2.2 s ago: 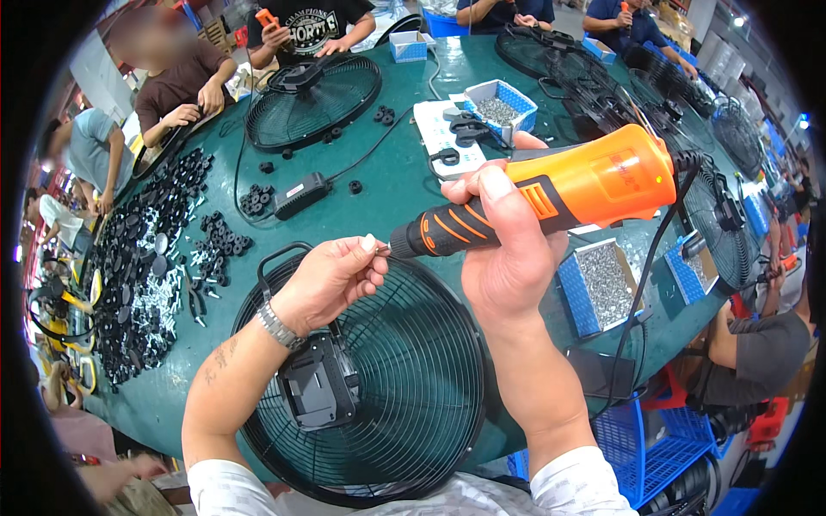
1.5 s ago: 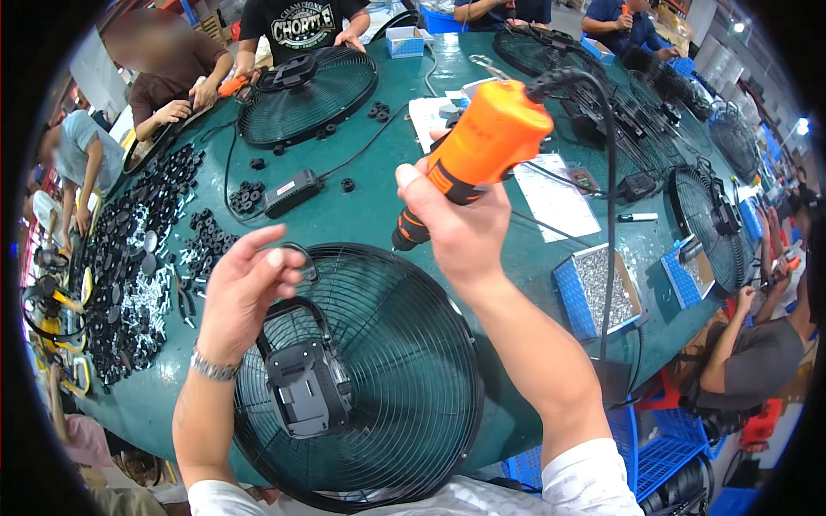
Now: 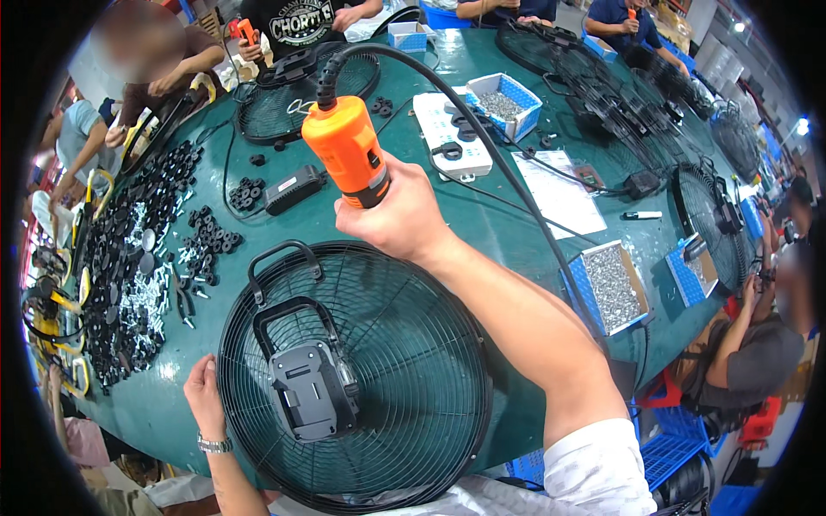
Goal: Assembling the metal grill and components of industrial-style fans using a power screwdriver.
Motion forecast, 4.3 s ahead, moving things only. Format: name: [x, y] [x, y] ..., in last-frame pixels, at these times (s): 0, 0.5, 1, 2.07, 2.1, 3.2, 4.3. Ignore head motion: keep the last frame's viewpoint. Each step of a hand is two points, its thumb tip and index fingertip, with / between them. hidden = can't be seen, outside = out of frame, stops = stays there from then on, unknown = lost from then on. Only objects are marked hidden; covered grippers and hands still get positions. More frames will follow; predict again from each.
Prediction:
orange and black power screwdriver: [348, 157] [369, 170] [574, 320] [491, 383] [492, 387] [556, 413] outside
black round fan grill with motor housing: [352, 374] [353, 374] [342, 382] [312, 351] [306, 350] [343, 418] [305, 442]
left hand: [209, 364]/[211, 360] [213, 361]/[215, 354] [220, 355]/[223, 343] [196, 268]/[198, 257] [188, 276]/[189, 266] [228, 380]/[237, 365] [362, 508]/[368, 497]
right hand: [339, 206]/[343, 173] [346, 225]/[340, 180] [529, 339]/[545, 286] [466, 389]/[468, 380] [470, 386]/[471, 376] [544, 413]/[544, 394] outside/[503, 507]

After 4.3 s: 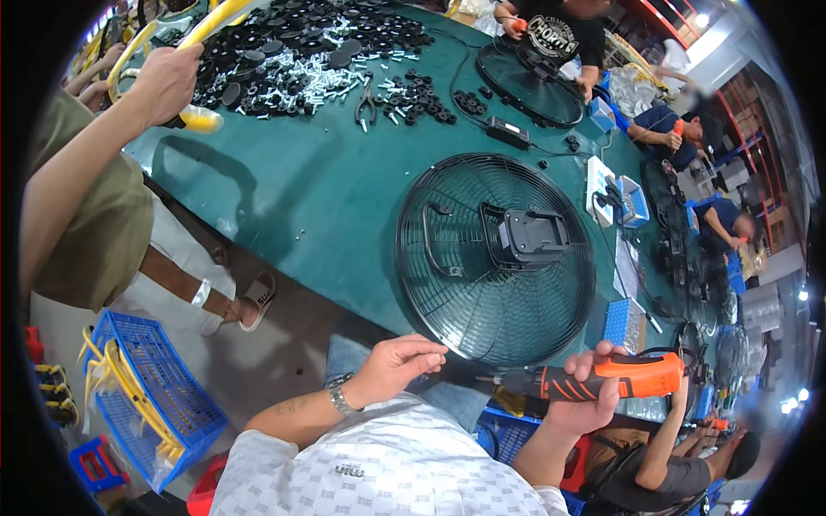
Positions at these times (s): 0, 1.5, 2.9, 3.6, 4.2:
orange and black power screwdriver: [594, 379] [565, 381] [535, 346] [522, 337] [512, 316]
black round fan grill with motor housing: [497, 258] [497, 258] [483, 249] [480, 252] [478, 255]
small silver screw: [445, 350] [444, 367] hidden hidden hidden
left hand: [435, 359]/[446, 352] [435, 357]/[450, 370] [420, 331]/[421, 308] stops
right hand: [616, 385]/[621, 344] [561, 400]/[587, 347] [479, 340]/[520, 303] [461, 336]/[491, 299] [454, 333]/[465, 302]

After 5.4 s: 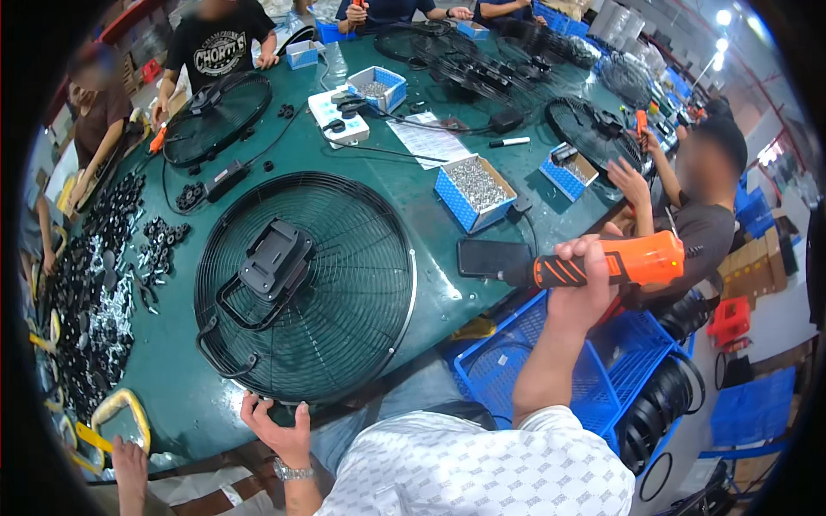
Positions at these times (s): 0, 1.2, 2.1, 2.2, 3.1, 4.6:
orange and black power screwdriver: [596, 266] [475, 173] [539, 170] [551, 171] [606, 306] [600, 322]
left hand: [303, 405]/[269, 402] [304, 407]/[268, 403] [305, 405]/[269, 402] [305, 405]/[270, 402] [462, 192]/[465, 184] [492, 180]/[493, 181]
right hand: [594, 249]/[608, 225] [435, 178]/[457, 154] [520, 153]/[544, 145] [533, 150]/[553, 144] [606, 300]/[617, 280] [607, 308]/[613, 312]

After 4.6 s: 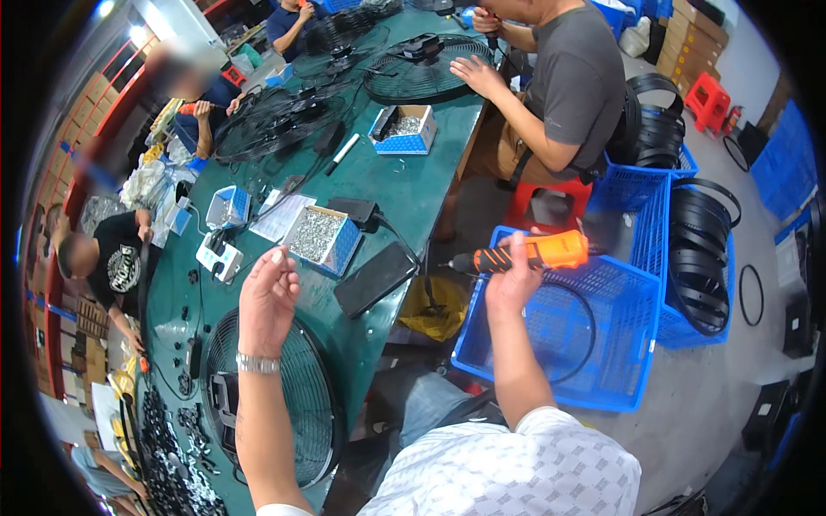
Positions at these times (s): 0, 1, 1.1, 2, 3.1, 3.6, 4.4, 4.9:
orange and black power screwdriver: [523, 254] [280, 462] [274, 469] [258, 480] [200, 497] stops
small silver screw: [284, 250] [313, 464] [312, 465] [312, 463] outside hidden hidden hidden
left hand: [275, 253]/[285, 247] [306, 474]/[312, 464] [306, 476]/[311, 466] [307, 473]/[315, 459] [276, 503]/[271, 501] stops
right hand: [517, 237]/[535, 230] [279, 482]/[247, 412] [271, 490]/[239, 421] [263, 502]/[225, 440] [215, 509]/[192, 490] [218, 509]/[197, 488] [222, 514]/[203, 499] [218, 512]/[199, 495]

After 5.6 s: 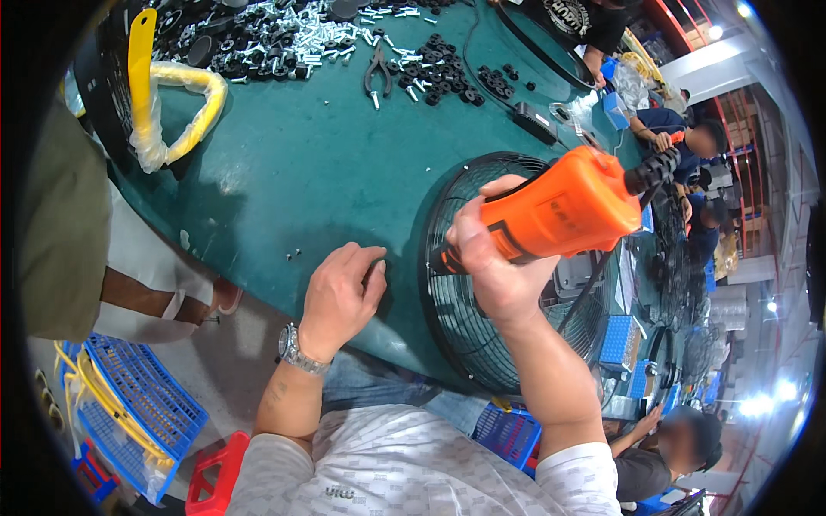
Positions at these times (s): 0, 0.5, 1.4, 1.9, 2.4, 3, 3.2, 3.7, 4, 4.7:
orange and black power screwdriver: [542, 217] [696, 332] [620, 466] [604, 469] [590, 473] [594, 360] [580, 328] [593, 327] stops
black round fan grill with motor housing: [516, 276] [516, 276] [516, 276] [516, 276] [516, 276] [502, 258] [472, 234] [434, 209] [448, 221] [473, 255]
left hand: [379, 265]/[379, 254] [369, 264]/[374, 254] [457, 378]/[460, 361] [622, 377]/[620, 367] [584, 383]/[606, 355] [495, 237]/[500, 201] [444, 177]/[464, 149] [421, 128]/[394, 100] [422, 134]/[416, 126] [429, 146]/[432, 139]
right hand: [458, 224]/[488, 184] [734, 348]/[749, 292] [634, 471]/[646, 452] [615, 476]/[624, 462] [604, 475]/[610, 461] [597, 350]/[593, 347] [579, 310]/[588, 317] [572, 312]/[592, 304] [547, 294]/[541, 282] [545, 360]/[541, 342]

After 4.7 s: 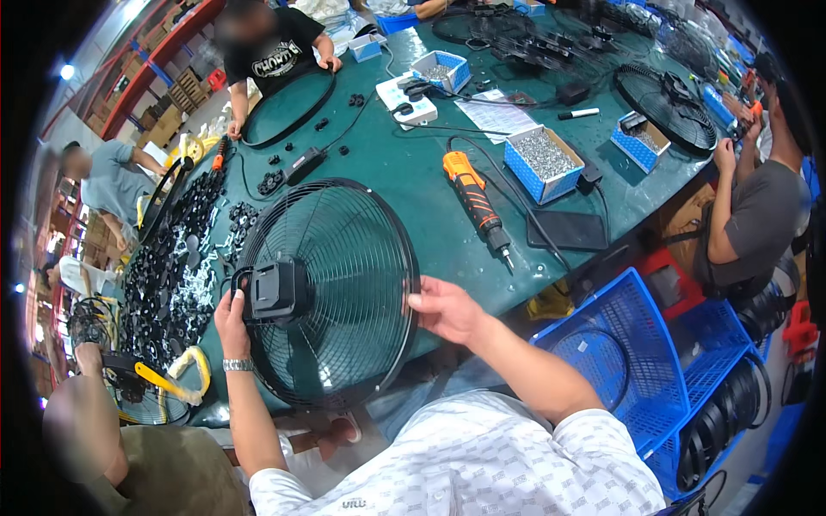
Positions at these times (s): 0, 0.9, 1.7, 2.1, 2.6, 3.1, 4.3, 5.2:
black round fan grill with motor housing: [325, 292] [349, 323] [347, 325] [351, 333] [354, 331] [321, 321] [279, 340] [291, 340]
left hand: [239, 292]/[245, 282] [254, 301]/[260, 292] [248, 301]/[255, 293] [251, 306]/[257, 296] [251, 307]/[256, 298] [204, 373]/[220, 363] [293, 426]/[285, 403] [314, 431]/[302, 407]
right hand: [412, 297]/[400, 288] [435, 377]/[423, 361] [422, 385]/[412, 362] [424, 403]/[412, 372] [426, 406]/[413, 372] [380, 389]/[379, 372] [335, 376]/[332, 351] [348, 382]/[349, 352]

